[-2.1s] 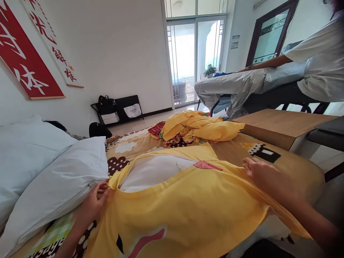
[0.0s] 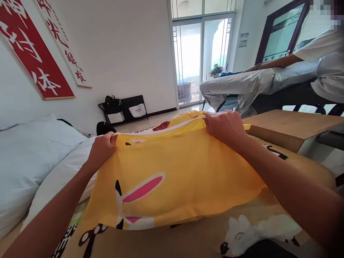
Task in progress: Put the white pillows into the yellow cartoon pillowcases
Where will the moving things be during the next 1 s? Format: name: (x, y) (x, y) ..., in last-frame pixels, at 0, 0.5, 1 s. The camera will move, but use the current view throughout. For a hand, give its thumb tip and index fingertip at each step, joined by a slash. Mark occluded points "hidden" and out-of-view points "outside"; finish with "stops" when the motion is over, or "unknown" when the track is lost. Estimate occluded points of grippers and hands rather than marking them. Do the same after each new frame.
yellow cartoon pillowcase: (175, 172) (173, 178) (182, 198)
white pillow: (159, 133) (165, 135) (161, 164)
left hand: (117, 140)/(117, 148) (116, 144)/(116, 149) (133, 176)/(132, 178)
right hand: (208, 124)/(208, 127) (209, 132)/(208, 134) (195, 165)/(198, 168)

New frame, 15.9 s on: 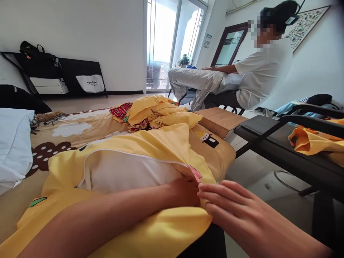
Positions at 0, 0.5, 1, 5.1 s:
yellow cartoon pillowcase: (134, 186) (142, 194) (143, 187) (112, 184)
white pillow: hidden (125, 168) (127, 166) (91, 175)
right hand: (217, 212)/(205, 206) (212, 176)/(204, 179) (206, 175)/(202, 177) (154, 231)/(148, 220)

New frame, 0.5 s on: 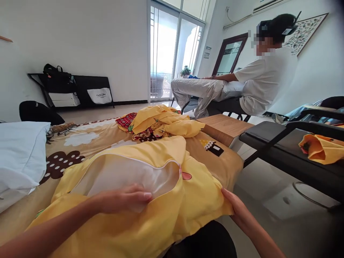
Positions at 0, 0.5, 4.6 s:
yellow cartoon pillowcase: (145, 204) (146, 198) (116, 193)
white pillow: (129, 177) (131, 175) (98, 184)
right hand: (217, 187)/(209, 190) (212, 186)/(207, 189) (156, 244)/(150, 232)

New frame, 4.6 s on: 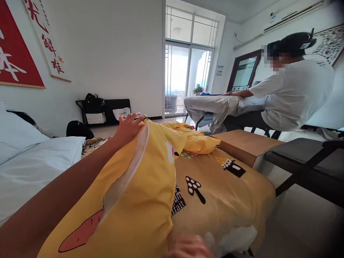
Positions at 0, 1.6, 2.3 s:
yellow cartoon pillowcase: (132, 201) (110, 209) (134, 225)
white pillow: (118, 190) (114, 177) (134, 205)
left hand: (142, 124)/(144, 117) (91, 194)/(97, 194) (95, 219)/(101, 217)

